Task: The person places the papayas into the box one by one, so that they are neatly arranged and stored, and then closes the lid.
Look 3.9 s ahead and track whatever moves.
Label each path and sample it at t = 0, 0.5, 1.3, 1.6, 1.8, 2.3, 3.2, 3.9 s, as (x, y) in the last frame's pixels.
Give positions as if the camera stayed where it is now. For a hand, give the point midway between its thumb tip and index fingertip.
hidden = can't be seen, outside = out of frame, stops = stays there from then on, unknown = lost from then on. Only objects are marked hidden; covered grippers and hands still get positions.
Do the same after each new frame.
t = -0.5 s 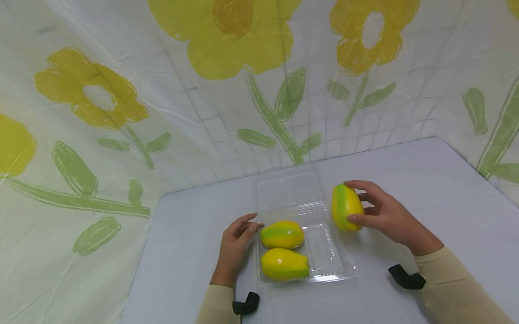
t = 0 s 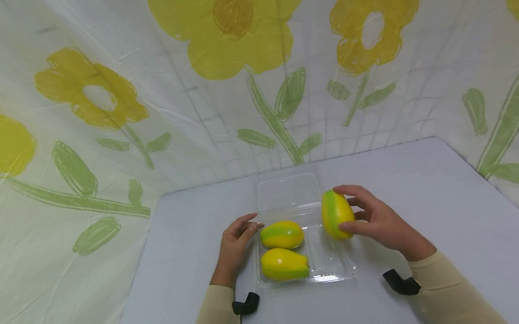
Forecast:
yellow-green papaya: (337, 215) (328, 223) (316, 237) (314, 240) (314, 241) (315, 243) (322, 243) (322, 237)
right hand: (334, 208) (324, 216) (309, 230) (306, 235) (304, 238) (302, 238) (308, 233) (330, 196)

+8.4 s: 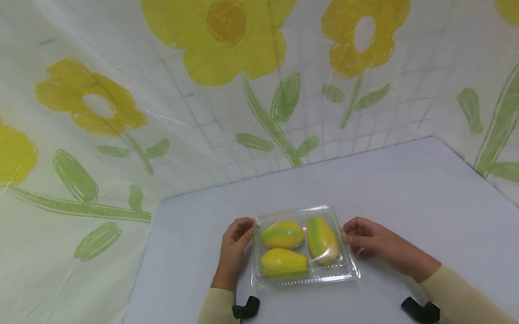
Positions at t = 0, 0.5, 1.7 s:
left hand: (251, 225) (251, 225) (256, 272)
right hand: (341, 236) (349, 264) (351, 273)

